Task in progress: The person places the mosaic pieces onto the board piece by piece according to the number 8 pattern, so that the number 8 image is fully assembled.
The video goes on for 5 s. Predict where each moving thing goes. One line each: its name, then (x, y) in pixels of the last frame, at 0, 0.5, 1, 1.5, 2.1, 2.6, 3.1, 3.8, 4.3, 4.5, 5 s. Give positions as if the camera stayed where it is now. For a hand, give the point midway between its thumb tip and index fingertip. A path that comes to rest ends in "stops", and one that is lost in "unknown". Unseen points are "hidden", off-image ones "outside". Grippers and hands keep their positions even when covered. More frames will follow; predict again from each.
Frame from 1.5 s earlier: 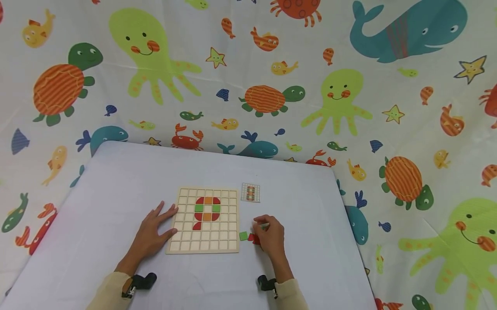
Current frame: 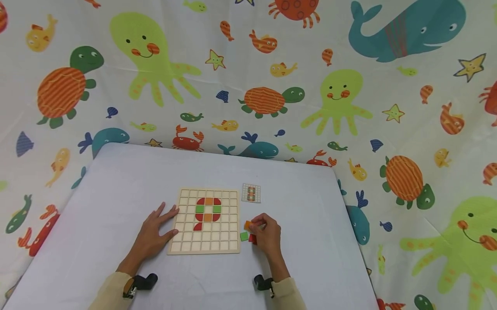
orange square tile: (248, 226) (224, 223) (209, 226) stops
red quarter-circle tile: (252, 238) (252, 238) (252, 238) (252, 238) (252, 238) (252, 238) (254, 239) (254, 238) (256, 236) (251, 236) (232, 225)
right hand: (246, 225) (220, 222) (205, 224) (202, 226) (224, 225) (248, 233) (247, 242) (244, 242) (245, 237) (244, 238) (224, 226)

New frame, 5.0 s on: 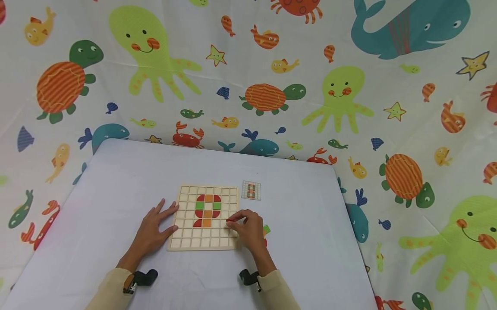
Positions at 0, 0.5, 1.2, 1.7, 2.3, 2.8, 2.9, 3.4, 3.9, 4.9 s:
red quarter-circle tile: (231, 221) (217, 222) stops
green square tile: (266, 229) (266, 229) (266, 229) (266, 228) (266, 228) (266, 229) (265, 228) (265, 222) (234, 224) (196, 231)
right hand: (223, 223) (211, 221) (210, 221) (239, 220) (264, 227) (264, 229) (265, 229) (264, 223) (234, 224) (196, 230)

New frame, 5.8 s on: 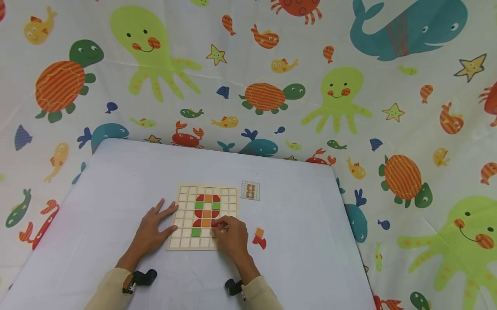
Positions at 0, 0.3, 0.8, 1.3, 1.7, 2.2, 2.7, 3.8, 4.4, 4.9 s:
green square tile: hidden hidden (242, 232) (242, 228) (227, 229) (215, 232) stops
red quarter-circle tile: (263, 244) (263, 244) (263, 244) (263, 244) (263, 244) (263, 244) (263, 244) (263, 243) (267, 243) (247, 242)
right hand: (208, 226) (231, 226) (240, 234) (239, 230) (224, 229) (213, 231) (213, 229) (260, 236) (258, 245) (242, 242)

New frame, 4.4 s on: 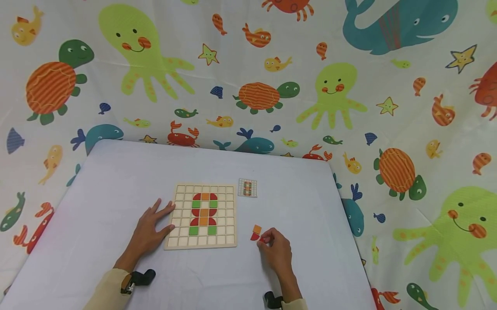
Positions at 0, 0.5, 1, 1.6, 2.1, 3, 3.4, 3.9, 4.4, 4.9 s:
red quarter-circle tile: (265, 239) (245, 239) (212, 241) (199, 237) (194, 240) stops
orange square tile: (257, 229) (257, 229) (257, 229) (257, 229) (257, 229) (257, 229) (257, 229) (256, 229) (249, 227) (218, 236)
right hand: (256, 242) (239, 240) (207, 240) (193, 237) (188, 239) (204, 234) (241, 225) (252, 231) (245, 227) (213, 235)

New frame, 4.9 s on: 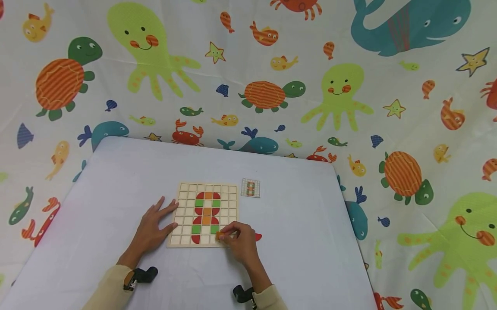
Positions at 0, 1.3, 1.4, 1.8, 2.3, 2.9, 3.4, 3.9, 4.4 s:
orange square tile: (221, 235) (205, 239) stops
red quarter-circle tile: (259, 237) (259, 237) (259, 237) (257, 237) (254, 237) (252, 239) (241, 232) (217, 239) (214, 239)
right hand: (215, 235) (210, 233) (217, 231) (250, 232) (251, 238) (244, 242) (233, 235) (209, 239) (207, 238)

